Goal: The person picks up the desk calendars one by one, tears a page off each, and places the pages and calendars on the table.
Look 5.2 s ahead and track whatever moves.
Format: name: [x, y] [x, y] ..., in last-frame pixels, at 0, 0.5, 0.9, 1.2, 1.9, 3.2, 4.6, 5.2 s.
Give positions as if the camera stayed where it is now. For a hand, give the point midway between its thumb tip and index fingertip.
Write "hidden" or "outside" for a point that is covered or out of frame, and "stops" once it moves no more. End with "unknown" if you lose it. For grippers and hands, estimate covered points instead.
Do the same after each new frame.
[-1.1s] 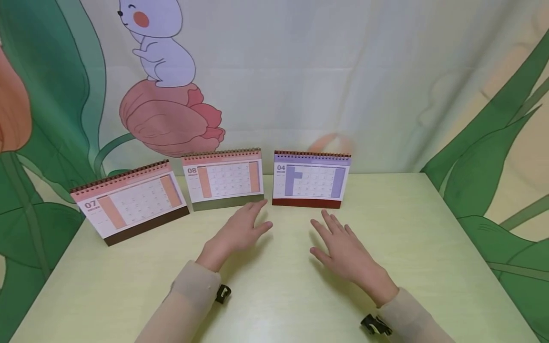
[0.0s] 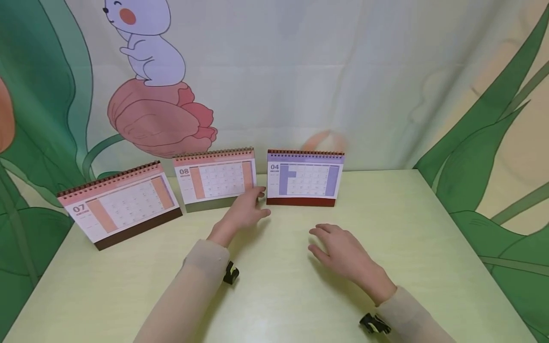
left hand: [262, 195] [266, 197] [265, 196] [267, 199] [269, 195] [273, 189] [264, 186] [262, 188]
right hand: [300, 232] [303, 232] [301, 232] [302, 232] [302, 233] [300, 230] [295, 213] [310, 196]

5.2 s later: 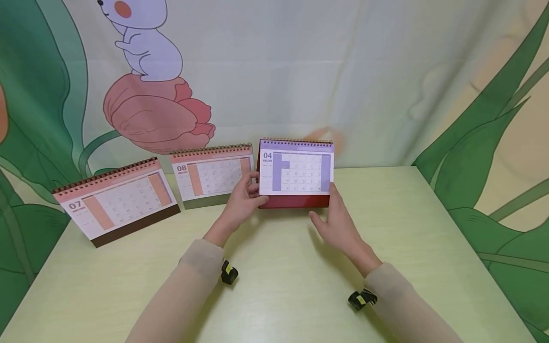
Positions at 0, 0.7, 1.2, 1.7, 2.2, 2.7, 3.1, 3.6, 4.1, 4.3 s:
desk calendar with red base: [296, 173] [293, 176] [302, 177] [300, 182] [295, 184] [294, 187] [294, 188] [292, 188] stops
purple April calendar page: [297, 169] [293, 171] [304, 171] [301, 176] [295, 178] [294, 180] [295, 181] [292, 182] stops
left hand: [260, 185] [258, 186] [264, 189] [261, 194] [255, 197] [253, 199] [253, 200] [250, 201] stops
right hand: [309, 193] [310, 193] [295, 188] [282, 191] [279, 194] [278, 197] [274, 199] [271, 201] [277, 202] [279, 203]

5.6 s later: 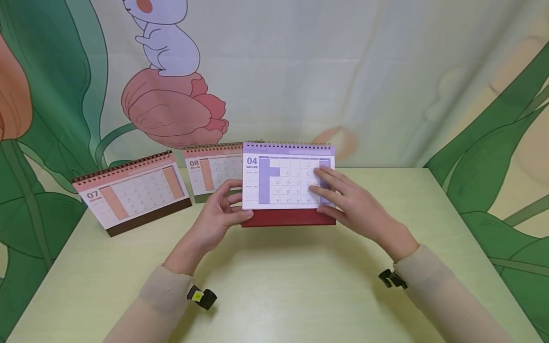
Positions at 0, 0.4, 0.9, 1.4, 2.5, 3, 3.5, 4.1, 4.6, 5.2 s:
desk calendar with red base: [289, 184] [297, 186] [299, 186] [298, 182] [301, 185] [307, 191] [312, 192] stops
purple April calendar page: [289, 177] [297, 178] [300, 179] [299, 174] [303, 175] [310, 173] [315, 173] stops
left hand: [248, 196] [255, 196] [258, 197] [257, 195] [257, 199] [261, 202] [266, 204] stops
right hand: [305, 197] [290, 199] [285, 198] [288, 195] [297, 197] [301, 192] [299, 193] [298, 198] [304, 190] [295, 197]

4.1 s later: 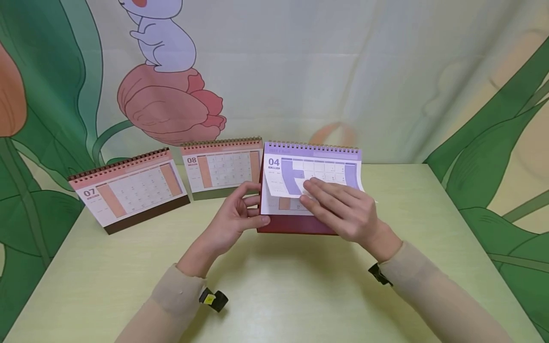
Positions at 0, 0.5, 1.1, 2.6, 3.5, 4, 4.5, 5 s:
desk calendar with red base: [311, 189] [311, 190] [310, 187] [309, 183] [306, 177] [304, 171] stops
purple April calendar page: [313, 173] [313, 170] [313, 172] [311, 169] [306, 169] [305, 163] stops

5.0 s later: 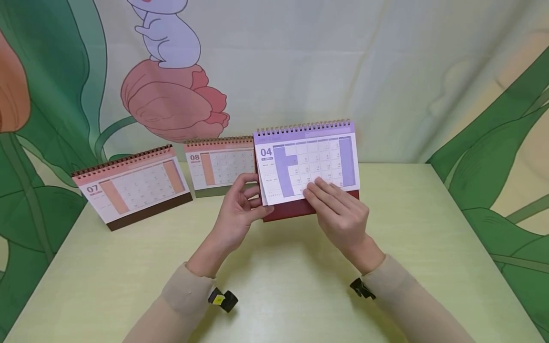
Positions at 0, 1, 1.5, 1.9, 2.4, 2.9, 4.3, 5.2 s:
desk calendar with red base: [307, 171] [304, 175] [306, 176] [307, 182] [310, 188] [304, 189] [297, 197] [302, 209]
purple April calendar page: [308, 163] [310, 164] [317, 164] [320, 159] [340, 151] hidden [368, 145] [322, 159]
left hand: [263, 190] [263, 194] [263, 195] [263, 194] [269, 200] [257, 201] [253, 205] [255, 209]
right hand: [300, 190] [304, 191] [312, 190] [321, 185] [346, 176] unknown

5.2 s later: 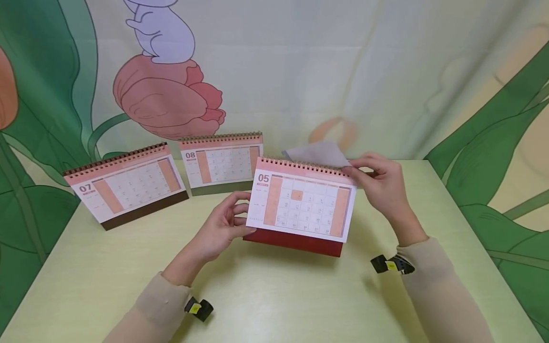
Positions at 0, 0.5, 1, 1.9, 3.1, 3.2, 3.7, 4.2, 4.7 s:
purple April calendar page: [319, 156] [335, 156] [342, 151] [366, 162] [400, 195] [400, 195] [400, 198] [404, 208] [404, 208]
right hand: [331, 170] [340, 161] [347, 158] [363, 168] [364, 202] [364, 203] [359, 198] [337, 180] [334, 192]

